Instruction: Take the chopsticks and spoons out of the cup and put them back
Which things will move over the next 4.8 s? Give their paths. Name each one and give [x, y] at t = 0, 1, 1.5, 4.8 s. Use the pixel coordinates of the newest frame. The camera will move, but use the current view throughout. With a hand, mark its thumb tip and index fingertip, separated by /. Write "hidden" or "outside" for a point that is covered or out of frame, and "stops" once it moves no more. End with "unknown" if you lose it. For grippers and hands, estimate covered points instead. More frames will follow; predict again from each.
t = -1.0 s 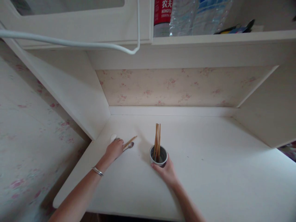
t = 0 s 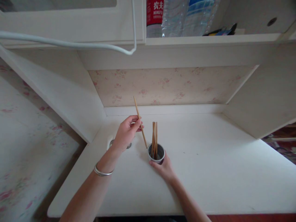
wooden chopstick: [141, 123] [151, 140] [152, 141] hidden
left hand: [141, 120]/[141, 119] [152, 141]/[152, 143] [154, 143]/[154, 146] [160, 164]/[155, 147]
right hand: [150, 162]/[156, 146] [150, 162]/[156, 146] [151, 163]/[156, 147] [113, 147]/[114, 145]

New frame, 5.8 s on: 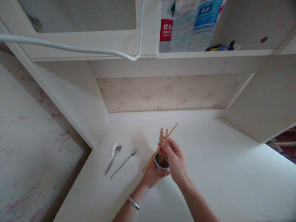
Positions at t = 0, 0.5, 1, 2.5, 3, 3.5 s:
wooden chopstick: [160, 147] [170, 144] hidden hidden hidden hidden
short metal spoon: [113, 159] [113, 159] [113, 159] [126, 145] [154, 149] [159, 155]
left hand: [170, 172]/[163, 153] [172, 173]/[163, 153] [173, 172]/[166, 153] [129, 144]/[129, 146] [159, 147]/[160, 150] [165, 164]/[159, 151]
right hand: [163, 143]/[163, 138] [170, 143]/[167, 145] [165, 158]/[167, 145] [161, 171]/[164, 154] stops

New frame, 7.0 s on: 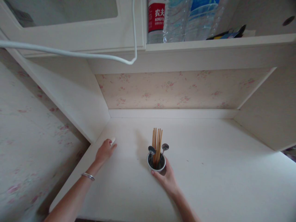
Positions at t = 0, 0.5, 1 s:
white ceramic spoon: [112, 142] [120, 136] [153, 148]
left hand: [117, 144]/[113, 144] [120, 137]/[119, 139] [152, 145]/[152, 146]

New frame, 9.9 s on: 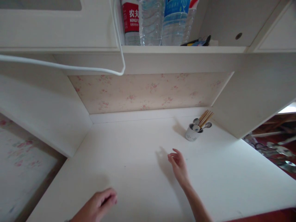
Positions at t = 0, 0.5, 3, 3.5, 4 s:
left hand: [116, 198]/[113, 203] [131, 162]/[127, 170] [129, 161]/[125, 174] [134, 164]/[130, 174] [136, 167]/[129, 175]
right hand: [169, 155]/[172, 150] [147, 168]/[146, 170] unknown

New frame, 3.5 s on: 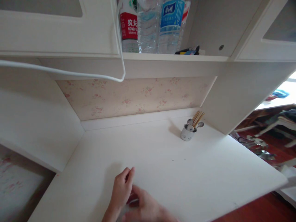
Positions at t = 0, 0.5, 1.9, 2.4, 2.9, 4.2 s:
perforated metal cup: [187, 133] [187, 133] [187, 133] [187, 133] [178, 136] [141, 204]
short metal spoon: [189, 123] [189, 123] [189, 123] [189, 123] [177, 124] hidden
long metal spoon: [197, 126] [197, 126] [197, 126] [197, 126] [185, 127] hidden
white ceramic spoon: [190, 128] [190, 128] [190, 128] [190, 128] [180, 130] [128, 177]
bunch of wooden chopsticks: [197, 120] [197, 120] [197, 120] [197, 120] [183, 121] [122, 174]
left hand: [135, 170]/[130, 181] [136, 173]/[129, 184] [135, 174]/[127, 184] [134, 173]/[126, 184] [132, 168]/[129, 176] [128, 165]/[132, 166]
right hand: [127, 212]/[126, 189] [145, 177]/[144, 180] [158, 164]/[157, 166] [186, 134]/[198, 132] [172, 138]/[175, 133] [142, 184]/[134, 196]

